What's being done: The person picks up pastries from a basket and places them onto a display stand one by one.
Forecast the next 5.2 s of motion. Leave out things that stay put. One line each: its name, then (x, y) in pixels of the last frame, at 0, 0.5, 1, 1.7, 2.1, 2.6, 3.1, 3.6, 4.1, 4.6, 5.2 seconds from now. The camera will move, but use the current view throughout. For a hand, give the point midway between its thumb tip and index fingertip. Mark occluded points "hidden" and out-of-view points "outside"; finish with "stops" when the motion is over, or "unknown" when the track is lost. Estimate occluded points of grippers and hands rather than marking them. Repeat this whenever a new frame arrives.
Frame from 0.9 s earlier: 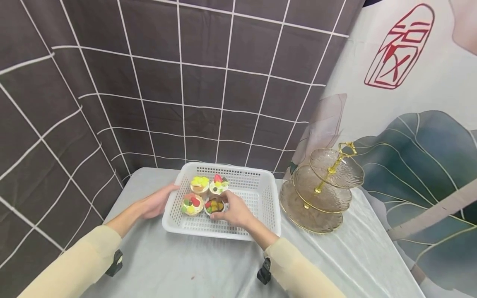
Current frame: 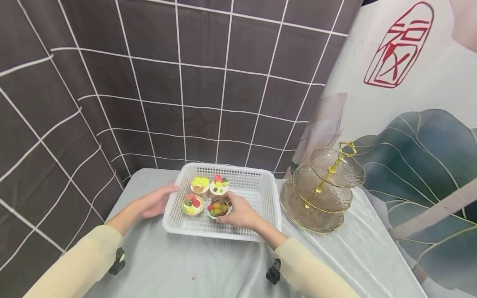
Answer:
chocolate cupcake with yellow fruit chunks: (218, 209) (257, 195) (311, 181) (357, 171) (355, 169) (353, 169) (353, 170) stops
right hand: (220, 211) (260, 197) (317, 184) (365, 175) (363, 172) (361, 170) (363, 170) (379, 154) (306, 162) (235, 184) (197, 200)

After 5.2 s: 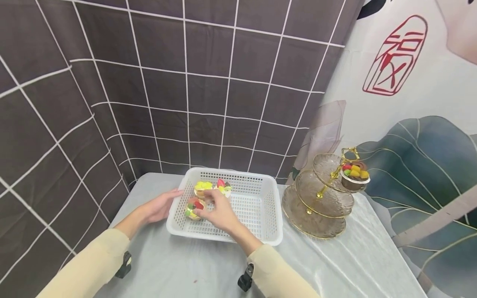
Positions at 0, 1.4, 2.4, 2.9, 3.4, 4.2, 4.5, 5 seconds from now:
cream cupcake with strawberry and green leaves: (194, 209) (195, 215) (201, 213) (224, 209) (256, 195) (316, 173) (326, 170) (331, 169)
right hand: (201, 202) (197, 216) (199, 214) (227, 211) (260, 197) (322, 175) (332, 173) (338, 171)

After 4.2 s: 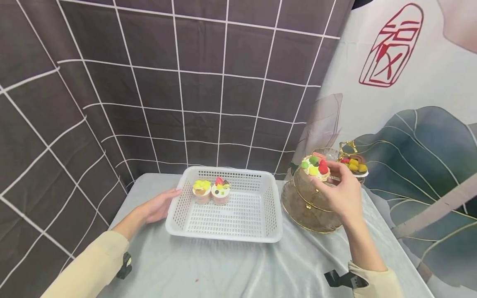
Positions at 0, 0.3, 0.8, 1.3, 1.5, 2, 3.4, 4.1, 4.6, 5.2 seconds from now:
cream cupcake with strawberry and green leaves: (315, 169) (324, 166) (329, 163) (331, 163) (329, 162) (331, 160) (327, 161) stops
right hand: (320, 171) (330, 169) (336, 166) (338, 166) (337, 165) (338, 162) (335, 163) (338, 163) (336, 164) (339, 168)

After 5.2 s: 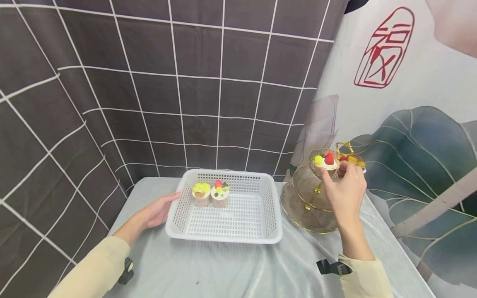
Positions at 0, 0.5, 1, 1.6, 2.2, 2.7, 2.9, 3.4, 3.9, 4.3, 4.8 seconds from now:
left hand: (184, 192) (184, 192) (185, 191) (189, 181) stops
right hand: (336, 168) (328, 162) (281, 175) (252, 185) (233, 191) (227, 186) (227, 188) (225, 192) (226, 195) (225, 200) (222, 200)

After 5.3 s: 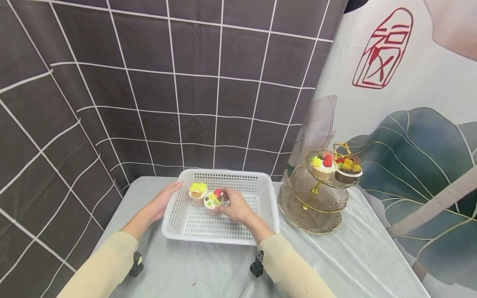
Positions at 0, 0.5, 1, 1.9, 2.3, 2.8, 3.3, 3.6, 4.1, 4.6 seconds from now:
pink cupcake with white top and strawberry: (214, 200) (214, 201) (215, 201) (214, 202) (216, 201) (217, 201) (217, 202) (217, 202) (217, 200) (226, 193)
right hand: (220, 201) (220, 200) (222, 198) (219, 201) (221, 201) (220, 201) (221, 202) (220, 202) (220, 200) (228, 193)

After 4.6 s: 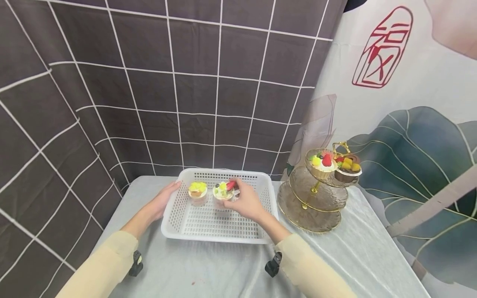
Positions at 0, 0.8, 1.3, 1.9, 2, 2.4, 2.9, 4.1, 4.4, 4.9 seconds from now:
pink cupcake with white top and strawberry: (225, 192) (270, 187) (309, 200) (338, 203) (340, 202) (336, 197) (332, 190) (334, 193) stops
right hand: (228, 192) (277, 187) (318, 199) (347, 200) (350, 199) (345, 195) (339, 190) (307, 202) (254, 191) (217, 186)

